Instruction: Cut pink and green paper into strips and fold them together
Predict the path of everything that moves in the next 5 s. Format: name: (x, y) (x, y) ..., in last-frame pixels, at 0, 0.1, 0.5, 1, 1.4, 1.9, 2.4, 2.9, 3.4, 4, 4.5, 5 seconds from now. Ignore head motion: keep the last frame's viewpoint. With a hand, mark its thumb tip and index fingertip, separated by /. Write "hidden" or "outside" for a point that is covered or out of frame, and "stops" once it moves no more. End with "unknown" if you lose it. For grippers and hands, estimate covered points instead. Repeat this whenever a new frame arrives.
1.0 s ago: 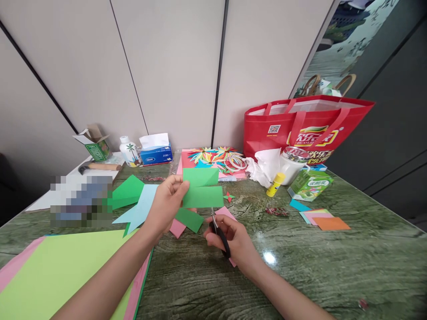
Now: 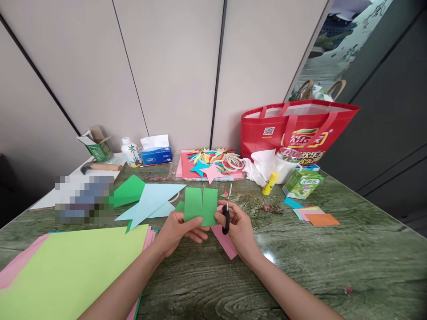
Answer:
black-handled scissors: (227, 212) (228, 212) (228, 213) (213, 232) stops
green paper piece: (201, 206) (202, 205) (196, 196) (189, 188) (196, 195) (196, 196) (196, 196) (196, 197) (196, 196) (196, 196) (196, 196) (190, 197)
left hand: (203, 218)/(206, 225) (202, 217)/(206, 225) (198, 205)/(200, 207) (191, 197)/(190, 207) (197, 204)/(197, 213) stops
right hand: (216, 214)/(219, 206) (217, 214)/(220, 206) (215, 216)/(219, 207) (201, 243)/(204, 230) (202, 243)/(202, 231) (202, 243)/(203, 235) (202, 243)/(203, 234) (203, 242)/(201, 233) (203, 240)/(203, 234) (203, 238)/(203, 235) stops

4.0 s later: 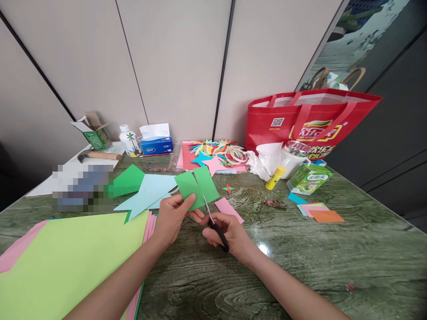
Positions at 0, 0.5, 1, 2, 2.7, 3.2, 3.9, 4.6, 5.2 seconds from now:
black-handled scissors: (213, 223) (213, 223) (213, 222) (212, 222) (220, 217) (221, 214) (230, 210) (227, 216) (220, 222)
green paper piece: (197, 188) (197, 188) (191, 190) (189, 189) (201, 197) (201, 196) (201, 181) stops
green paper rectangle: (180, 200) (180, 200) (180, 200) (180, 200) (180, 200) (191, 208) (216, 210) (209, 212) (200, 208)
green paper strip: hidden hidden (204, 184) (197, 182) (214, 194) stops
left hand: (199, 197)/(199, 205) (199, 197)/(199, 206) (199, 197)/(199, 207) (200, 198)/(198, 204) (202, 203)/(204, 207) (186, 207)/(186, 186) (213, 215)/(212, 218) (213, 216)/(218, 217) (205, 206)/(204, 207)
right hand: (204, 233)/(203, 229) (203, 231)/(204, 229) (202, 231)/(204, 231) (203, 226)/(207, 230) (208, 218)/(210, 211) (211, 215)/(211, 210) (214, 214)/(221, 203) (210, 220)/(220, 207) (205, 223)/(211, 208)

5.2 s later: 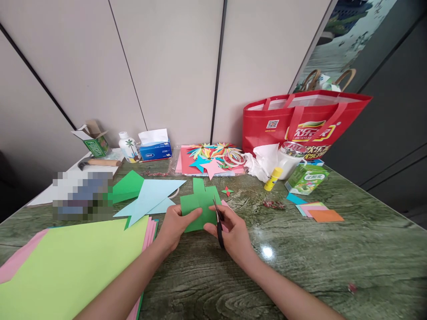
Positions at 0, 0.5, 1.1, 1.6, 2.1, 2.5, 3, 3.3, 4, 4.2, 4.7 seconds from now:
black-handled scissors: (219, 225) (208, 232) (204, 236) stops
green paper rectangle: (199, 212) (175, 190) (186, 200) stops
left hand: (204, 210)/(203, 210) (180, 189)/(181, 190) (190, 199)/(188, 209) (191, 198)/(189, 208) (191, 198)/(188, 209) (190, 198)/(187, 210) (191, 200)/(187, 210) (191, 200)/(187, 210) (191, 199)/(185, 214) (191, 199)/(186, 213) (190, 200)/(188, 211)
right hand: (205, 227)/(211, 211) (195, 250)/(198, 228) (195, 255)/(193, 236) (199, 251)/(195, 236) (199, 252)/(195, 236) (198, 256)/(195, 236) (198, 257)/(195, 236) (198, 258)/(195, 237) (197, 250)/(196, 238) stops

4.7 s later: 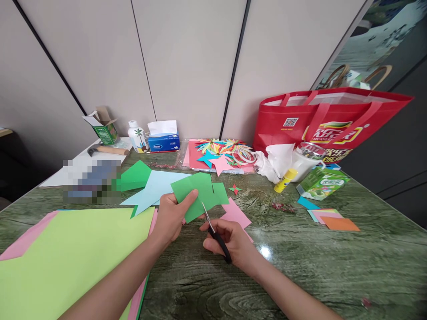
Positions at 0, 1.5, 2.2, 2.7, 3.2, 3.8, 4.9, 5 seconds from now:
green paper rectangle: (195, 196) (197, 198) (197, 198) (197, 198) (200, 207) stops

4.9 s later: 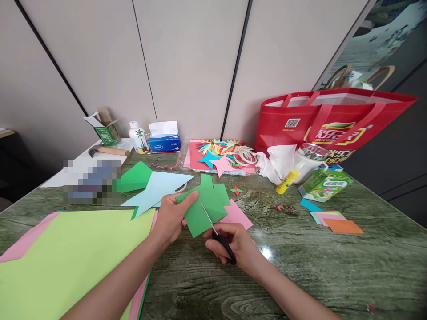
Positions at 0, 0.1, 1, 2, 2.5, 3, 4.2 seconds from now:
black-handled scissors: (217, 234) (217, 234) (246, 211) (235, 216) (216, 234) stops
green paper rectangle: (202, 210) (201, 209) (221, 204) (210, 207) (187, 189) (197, 197) (196, 198)
left hand: (200, 194)/(199, 205) (199, 194)/(198, 202) (207, 197)/(206, 206) (213, 210)/(216, 211) (193, 188)/(194, 189) (204, 197)/(201, 207) (204, 197)/(202, 206)
right hand: (206, 242)/(206, 242) (205, 243)/(206, 241) (232, 210)/(235, 201) (221, 220)/(223, 205) (206, 251)/(204, 232) stops

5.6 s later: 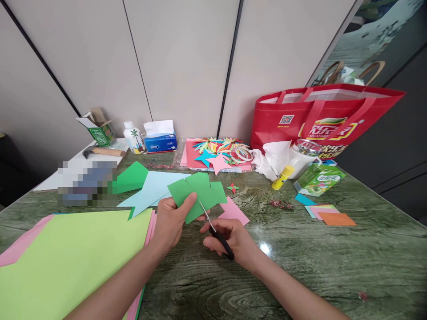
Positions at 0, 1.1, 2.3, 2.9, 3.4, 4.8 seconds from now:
green paper rectangle: (192, 196) (200, 199) (204, 200) stops
left hand: (199, 196)/(198, 208) (197, 199)/(201, 189) (206, 208)/(203, 184) stops
right hand: (203, 242)/(203, 237) (204, 238)/(205, 230) (207, 238)/(204, 227) (207, 236)/(205, 228) (206, 236)/(205, 230) (207, 235)/(206, 233)

